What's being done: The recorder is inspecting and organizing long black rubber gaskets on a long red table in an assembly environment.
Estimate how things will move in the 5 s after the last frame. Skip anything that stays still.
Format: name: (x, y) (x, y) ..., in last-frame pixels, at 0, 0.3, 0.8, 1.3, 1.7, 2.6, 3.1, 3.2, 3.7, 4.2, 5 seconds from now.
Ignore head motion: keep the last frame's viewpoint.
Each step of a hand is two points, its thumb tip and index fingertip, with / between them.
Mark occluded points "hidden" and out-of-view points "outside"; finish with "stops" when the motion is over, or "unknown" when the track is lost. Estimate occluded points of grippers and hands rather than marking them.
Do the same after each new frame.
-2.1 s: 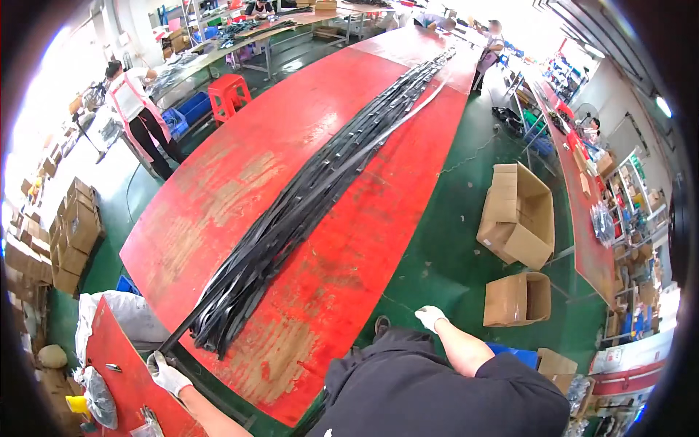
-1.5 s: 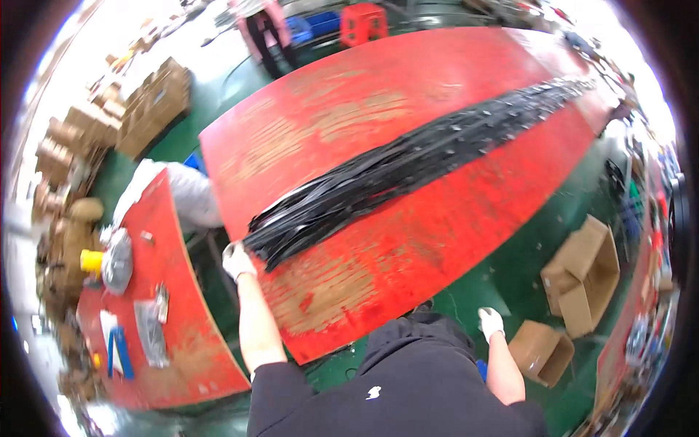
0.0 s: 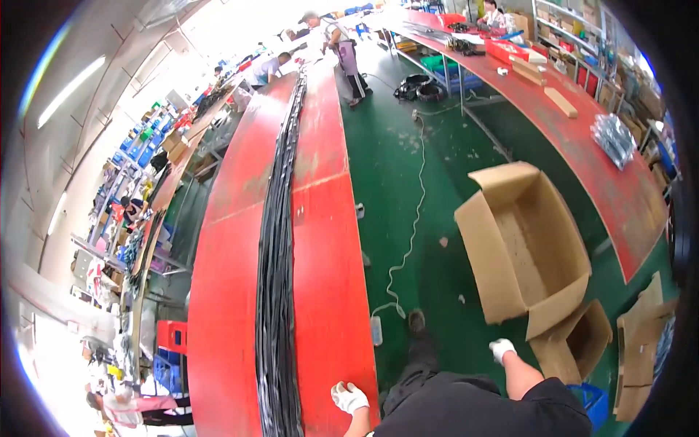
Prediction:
long black rubber gasket: hidden hidden hidden hidden hidden (341, 50) (337, 55) (336, 54) (336, 57) (338, 65) (316, 129)
left hand: (348, 386)/(341, 385) (347, 248)/(342, 245) (344, 183)/(340, 184) (346, 124)/(344, 125) (337, 84)/(335, 87) (338, 47)/(343, 51) (335, 52)/(338, 54) (333, 52)/(337, 54) (331, 63)/(340, 70) (363, 71)/(365, 74) (367, 149)/(371, 151)
right hand: (489, 346)/(490, 349) (491, 268)/(492, 272) (468, 208)/(470, 215) (408, 112)/(411, 116) (380, 73)/(381, 76) (344, 54)/(343, 60) (347, 61)/(348, 68) (346, 60)/(347, 67) (338, 59)/(338, 64) (320, 58)/(320, 63) (288, 121)/(287, 128)

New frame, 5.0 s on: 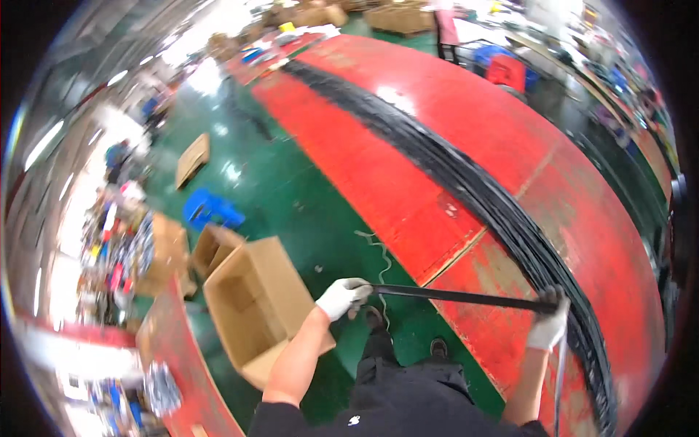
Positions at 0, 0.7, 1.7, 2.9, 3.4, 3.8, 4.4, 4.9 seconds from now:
long black rubber gasket: (491, 300) (416, 202) (270, 101) (263, 92) (261, 90) (265, 93) (300, 125) (299, 126)
left hand: (370, 288)/(370, 294) (269, 121)/(271, 135) (238, 93)/(239, 94) (256, 94)/(256, 96) (257, 94)/(256, 95) (257, 94)/(257, 96) (261, 92)/(261, 95) (265, 94)/(265, 96)
right hand: (566, 298)/(559, 287) (428, 197)/(422, 188) (323, 107)/(321, 105) (262, 96)/(265, 96) (264, 98)/(267, 98) (263, 98)/(266, 99) (263, 107)/(267, 111) (236, 165)/(236, 171)

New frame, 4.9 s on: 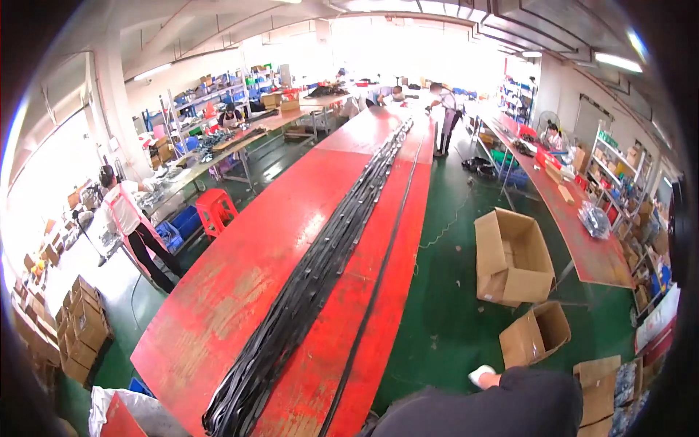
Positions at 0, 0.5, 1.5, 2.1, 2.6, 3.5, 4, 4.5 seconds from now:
long black rubber gasket: (380, 279) (369, 292) (363, 314) (362, 315) (363, 312) (360, 323) (362, 324) (355, 342)
right hand: (467, 376)/(471, 375) (377, 371)/(378, 368) (395, 380)/(398, 379) (408, 383)/(412, 381) (406, 382)/(410, 380) stops

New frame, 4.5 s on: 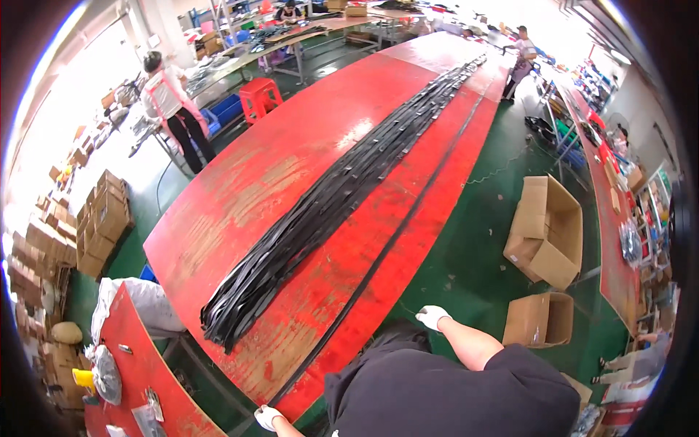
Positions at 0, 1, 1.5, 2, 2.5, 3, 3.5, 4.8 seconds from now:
long black rubber gasket: (381, 257) (313, 233) hidden hidden hidden hidden hidden hidden
left hand: (260, 407)/(261, 410) (202, 352)/(202, 353) (227, 320)/(219, 323) (406, 214)/(397, 204) (399, 193)/(379, 199) (468, 112)/(465, 115) (491, 95)/(488, 97) (516, 60)/(514, 62)
right hand: (416, 317)/(420, 316) (433, 312)/(435, 312) (463, 306)/(463, 307) (489, 300)/(487, 308) (513, 231)/(511, 236) (529, 174)/(527, 178) (534, 166)/(533, 170) (516, 55)/(514, 55)

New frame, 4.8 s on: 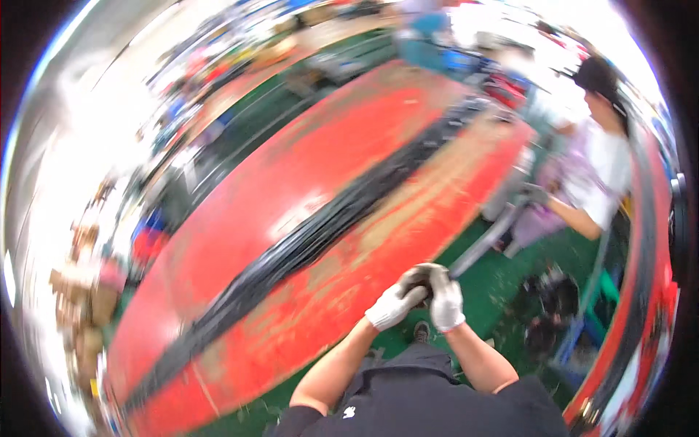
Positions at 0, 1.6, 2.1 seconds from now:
long black rubber gasket: (481, 246) (206, 376) (194, 391)
left hand: (425, 295)/(427, 286) (199, 399)/(203, 400) (177, 416)/(181, 417)
right hand: (441, 269)/(423, 270) (203, 351)/(204, 351) (180, 388)/(178, 387)

